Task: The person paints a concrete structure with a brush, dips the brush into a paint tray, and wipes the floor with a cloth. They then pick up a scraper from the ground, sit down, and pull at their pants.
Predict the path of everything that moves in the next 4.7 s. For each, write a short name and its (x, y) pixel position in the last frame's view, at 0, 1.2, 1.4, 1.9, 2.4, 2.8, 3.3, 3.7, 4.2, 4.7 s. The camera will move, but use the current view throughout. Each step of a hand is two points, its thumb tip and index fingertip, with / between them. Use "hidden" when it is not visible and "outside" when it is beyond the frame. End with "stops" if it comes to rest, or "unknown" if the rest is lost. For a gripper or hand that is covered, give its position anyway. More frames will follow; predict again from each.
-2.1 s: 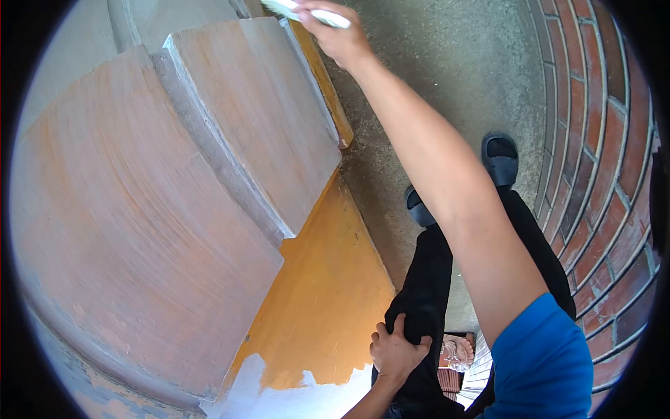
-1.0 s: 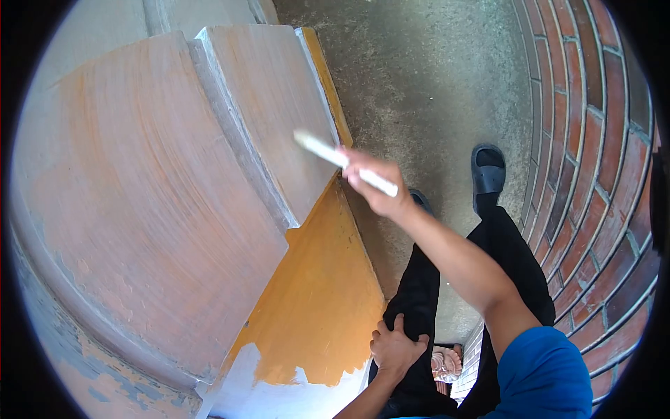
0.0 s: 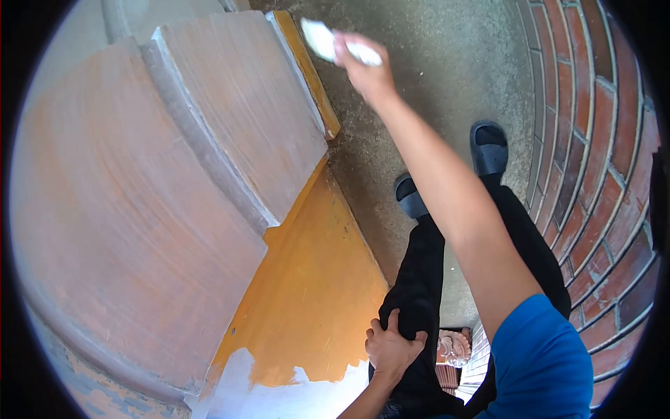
white paintbrush: (333, 45) (328, 96) (342, 125) (319, 79) (331, 99) (340, 114) (313, 66) (308, 46) (302, 20) (331, 108)
left hand: (419, 335)/(395, 313) (409, 335)/(388, 311) (408, 333)/(387, 310) (406, 331)/(384, 308) (402, 326)/(380, 303) (407, 328)/(384, 304) (408, 327)/(384, 304) (403, 322)/(382, 300) (405, 326)/(383, 302) (406, 329)/(385, 304)
right hand: (333, 45)/(332, 37) (322, 92)/(323, 91) (339, 116)/(339, 115) (316, 77)/(317, 73) outside (340, 112)/(339, 103) (309, 66)/(312, 62) outside/(290, 0) (298, 18)/(302, 16) (330, 113)/(327, 106)

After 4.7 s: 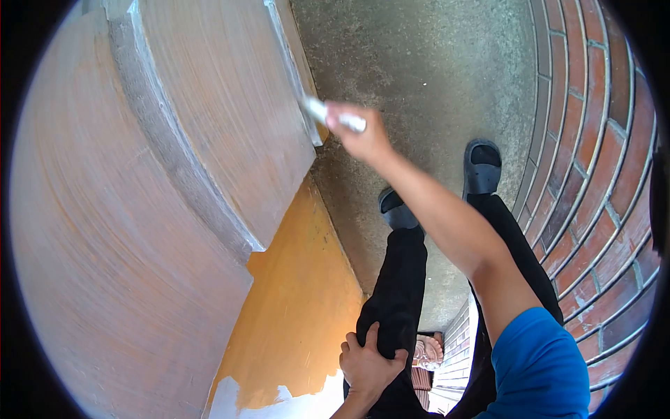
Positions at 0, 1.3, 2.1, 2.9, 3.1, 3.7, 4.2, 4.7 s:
white paintbrush: (328, 114) (327, 103) (304, 39) (327, 105) (337, 121) (339, 122) (328, 124) (327, 84)
right hand: (326, 121)/(324, 112) (328, 88)/(329, 92) (303, 50)/(307, 41) (324, 99)/(327, 100) (334, 116)/(337, 116) (339, 118)/(337, 116) (326, 123)/(325, 119) (337, 73)/(335, 72)

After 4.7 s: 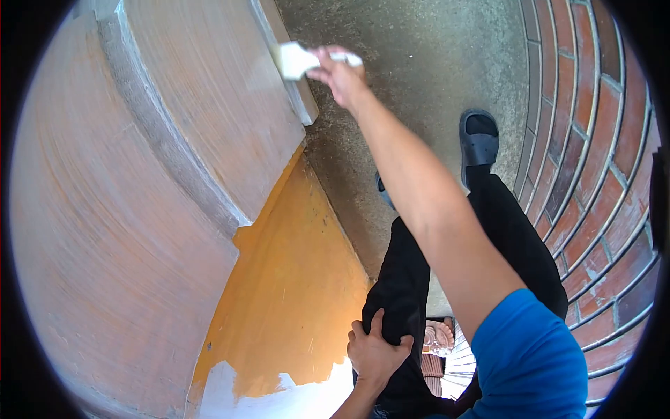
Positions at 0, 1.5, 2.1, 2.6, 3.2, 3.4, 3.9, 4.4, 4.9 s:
white paintbrush: (310, 61) (330, 126) (181, 14) (306, 278) (290, 237) (326, 256) (297, 82) (326, 92) (340, 145)
left hand: (403, 339)/(379, 314) (410, 346)/(385, 323) (410, 344)/(385, 322) (415, 345)/(391, 323) (419, 346)/(393, 325) (418, 346)/(393, 325) stops
right hand: (318, 50)/(316, 50) (330, 129)/(332, 125) (173, 40)/(178, 30) (312, 302)/(307, 302) (287, 263)/(278, 248) (339, 265)/(328, 243) (316, 73)/(312, 77) (348, 93)/(341, 96) (363, 147)/(357, 151)

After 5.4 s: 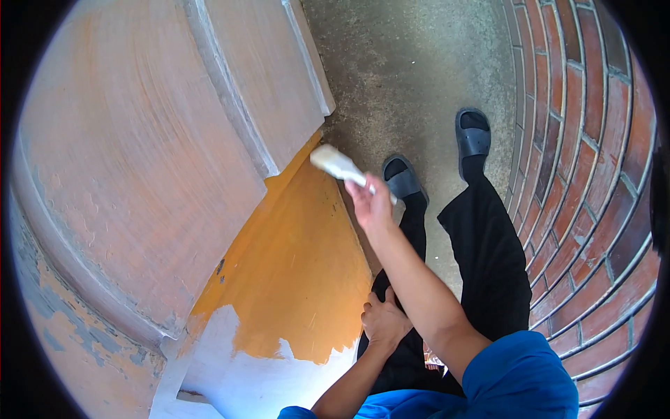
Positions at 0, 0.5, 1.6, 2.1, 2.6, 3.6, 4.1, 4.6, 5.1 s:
white paintbrush: (351, 173) (338, 207) hidden hidden hidden hidden outside hidden hidden
left hand: (417, 308)/(389, 291) (408, 309)/(389, 297) (409, 320)/(390, 294) (366, 373)/(356, 350) (364, 389)/(363, 373) outside outside outside/(380, 418) (360, 400)/(366, 399)
right hand: (368, 172)/(365, 176) (355, 206)/(351, 207) unknown

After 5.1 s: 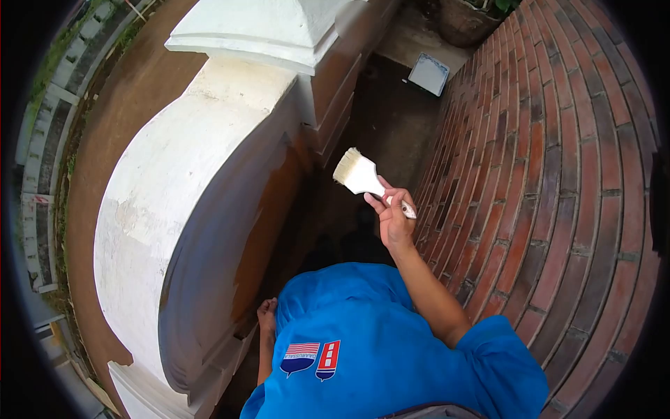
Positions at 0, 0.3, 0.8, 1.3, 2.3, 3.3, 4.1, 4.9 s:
white paintbrush: (370, 182) (414, 196) (449, 227) (435, 223) (439, 329) (475, 322) (485, 323) (474, 327)
left hand: (274, 299)/(278, 303) (281, 291)/(284, 295) (310, 309)/(312, 300) (282, 331)/(294, 334) (249, 320)/(250, 322) outside outside (276, 304)/(275, 303)
right hand: (401, 192)/(386, 194) (459, 219)/(442, 219) (469, 237)/(459, 233) (456, 242)/(445, 235) (439, 348)/(446, 341) (470, 335)/(476, 328) (482, 337)/(487, 331) (473, 339)/(479, 332)

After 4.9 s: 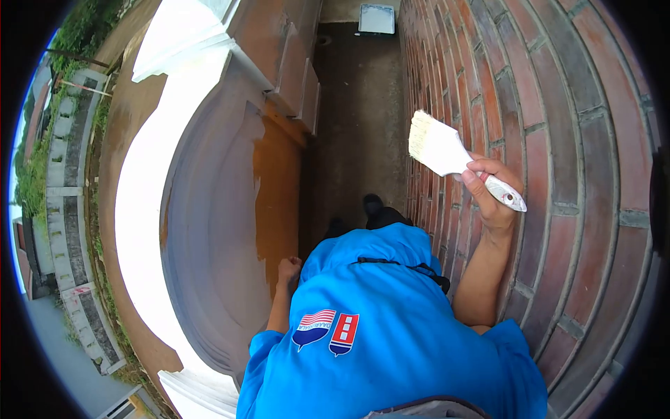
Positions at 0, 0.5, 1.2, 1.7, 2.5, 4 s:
white paintbrush: (456, 159) (462, 159) (460, 162) (459, 160) (456, 155) (418, 146)
left hand: (300, 261)/(299, 261) (301, 269)/(301, 267) (308, 267)/(304, 265) (308, 253)/(311, 253) (344, 269)/(352, 260) (325, 185)/(327, 183)
right hand: (465, 175)/(469, 166) (468, 174)/(472, 164) (466, 176)/(469, 166) (465, 175)/(468, 166) (465, 172)/(468, 162) (440, 154)/(437, 151)

